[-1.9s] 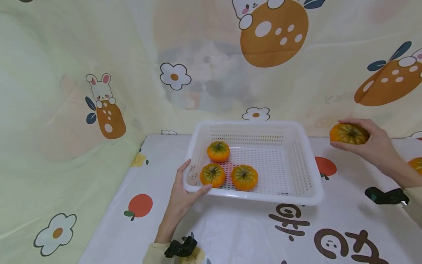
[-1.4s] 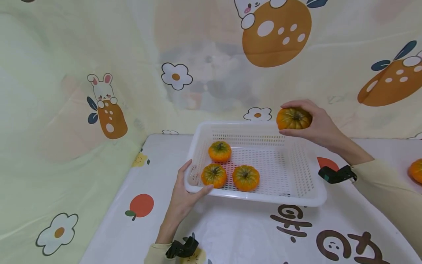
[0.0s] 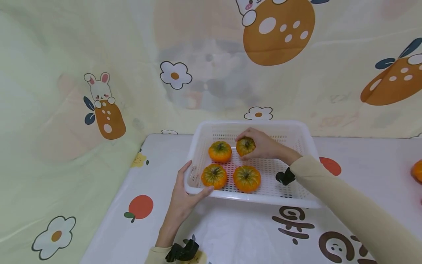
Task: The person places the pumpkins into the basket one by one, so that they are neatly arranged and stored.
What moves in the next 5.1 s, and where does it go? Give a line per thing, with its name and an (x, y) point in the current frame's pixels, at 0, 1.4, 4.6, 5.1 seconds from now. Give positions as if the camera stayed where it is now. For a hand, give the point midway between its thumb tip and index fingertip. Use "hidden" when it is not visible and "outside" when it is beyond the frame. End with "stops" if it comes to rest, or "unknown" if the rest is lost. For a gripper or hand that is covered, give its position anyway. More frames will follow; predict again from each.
small orange pumpkin: hidden hidden outside (414, 192)

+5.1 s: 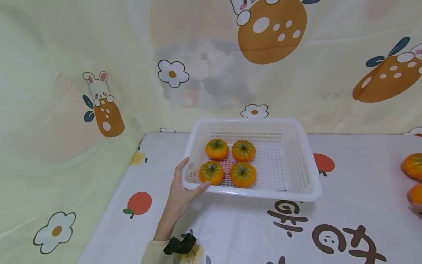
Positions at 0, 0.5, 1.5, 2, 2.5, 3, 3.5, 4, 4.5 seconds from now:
small orange pumpkin: (401, 185) (385, 177) (273, 143) (267, 161) (266, 170) (265, 172) (267, 172) (271, 173) (272, 173)

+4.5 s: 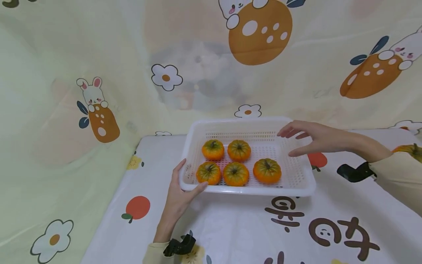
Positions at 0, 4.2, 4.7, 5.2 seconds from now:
small orange pumpkin: (408, 152) hidden (321, 116) (277, 113)

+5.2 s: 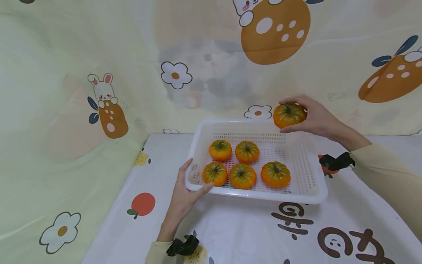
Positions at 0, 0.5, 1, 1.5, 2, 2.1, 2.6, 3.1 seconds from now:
small orange pumpkin: (289, 116) (272, 133) (266, 142) (269, 146) (269, 150) (268, 150) (269, 151) hidden
right hand: (285, 118) (271, 137) (267, 146) (269, 149) stops

